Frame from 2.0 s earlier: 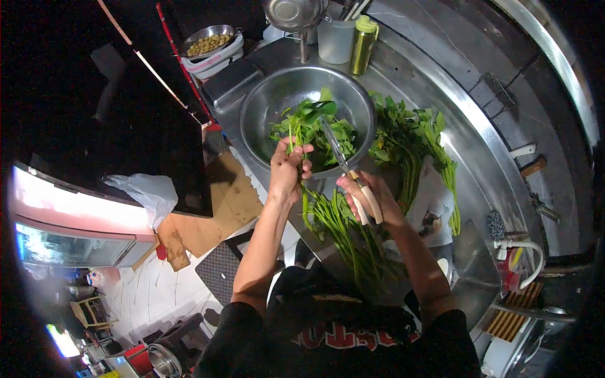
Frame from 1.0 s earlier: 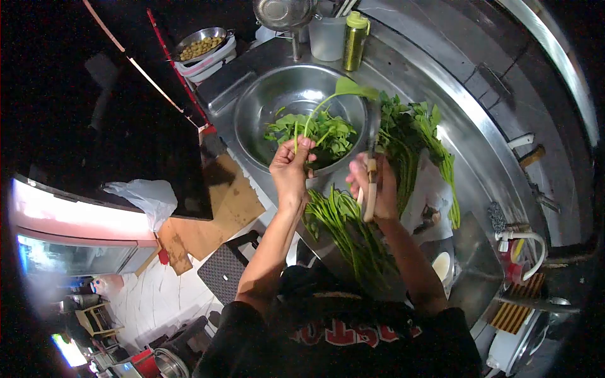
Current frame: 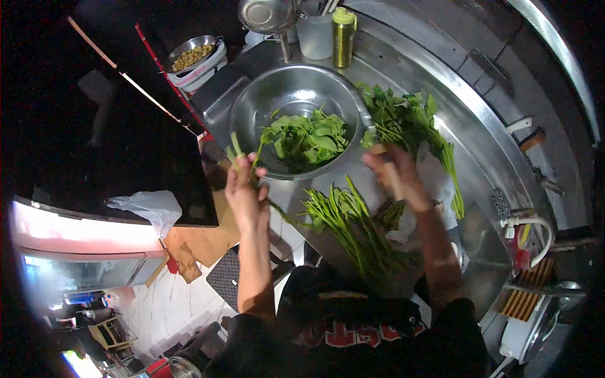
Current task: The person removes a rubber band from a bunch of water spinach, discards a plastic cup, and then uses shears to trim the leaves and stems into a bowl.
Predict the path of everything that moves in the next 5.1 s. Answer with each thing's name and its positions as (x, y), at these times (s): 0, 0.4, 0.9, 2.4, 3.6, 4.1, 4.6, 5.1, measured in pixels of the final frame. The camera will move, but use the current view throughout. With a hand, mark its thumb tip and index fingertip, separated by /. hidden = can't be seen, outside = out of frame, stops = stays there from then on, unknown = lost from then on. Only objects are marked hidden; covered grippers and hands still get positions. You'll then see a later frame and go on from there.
kitchen shears with beige handles: (381, 154) (475, 160) (452, 151) (359, 160) (351, 94) (347, 94) (392, 119) (372, 211)
water spinach stalk: (253, 184) (338, 211) (341, 216) hidden hidden hidden hidden hidden
water spinach stalk: hidden hidden hidden (313, 140) (329, 157) (331, 162) (309, 169) (302, 171)
left hand: (241, 156)/(247, 155) (331, 184)/(338, 181) (340, 205)/(327, 186) (319, 144)/(315, 137) (336, 161)/(336, 157) (337, 165)/(338, 159) (310, 168)/(312, 163) (297, 171)/(302, 169)
right hand: (375, 151)/(371, 153) (468, 154)/(474, 156) (448, 153)/(456, 149) (340, 168)/(352, 155) (341, 116)/(359, 90) (340, 114)/(356, 91) (366, 130)/(381, 110) (368, 213)/(378, 195)

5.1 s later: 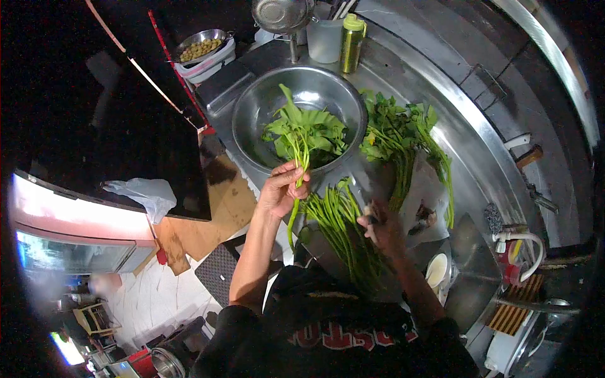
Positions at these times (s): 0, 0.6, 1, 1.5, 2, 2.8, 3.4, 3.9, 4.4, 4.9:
kitchen shears with beige handles: (367, 214) (355, 191) (355, 187) (354, 179) (354, 177) (349, 187) (348, 183) (430, 184) (461, 168) (469, 159)
water spinach stalk: (302, 168) (301, 157) (306, 159) (302, 157) (310, 160) (303, 156) (297, 153) (333, 204) hidden hidden
left hand: (297, 167)/(301, 166) (304, 152)/(307, 151) (306, 151)/(308, 153) (302, 144)/(303, 148) (315, 149)/(319, 147) (308, 143)/(310, 142) (307, 139)/(305, 142) (331, 194)/(338, 191) (318, 162)/(327, 145) (286, 120)/(290, 113)
right hand: (362, 216)/(373, 199) (347, 208)/(348, 189) (350, 198)/(345, 185) (351, 181)/(342, 181) (347, 182)/(341, 182) (342, 188)/(341, 194) (335, 190)/(341, 189) (417, 171)/(419, 175) (457, 171)/(466, 163) (468, 155)/(475, 153)

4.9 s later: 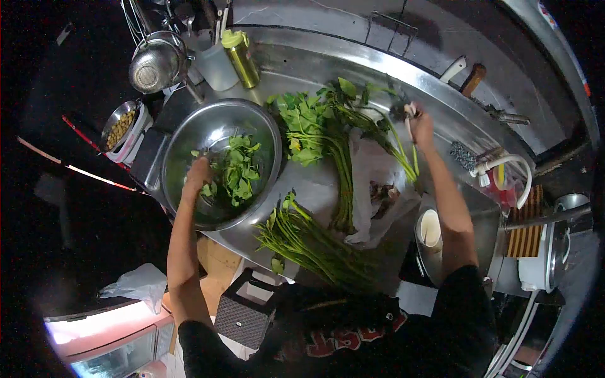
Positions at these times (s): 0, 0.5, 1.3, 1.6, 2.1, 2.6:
kitchen shears with beige handles: (408, 113) (397, 98) (290, 202) (280, 204) (280, 200) (273, 199)
water spinach stalk: (401, 123) (378, 97) (229, 182) (224, 186) (227, 195) (224, 186)
pile of cut spinach leaves: (233, 170) (218, 170) stops
left hand: (210, 168)/(212, 158) (278, 132)/(280, 117) (220, 173)/(229, 166) (219, 176)/(224, 172) (227, 178)/(226, 171) (225, 177)/(222, 170)
right hand: (405, 110)/(411, 103) (380, 109)/(383, 94) (281, 221)/(283, 198) (270, 223)/(278, 204) (270, 217)/(275, 199) (263, 215)/(275, 204)

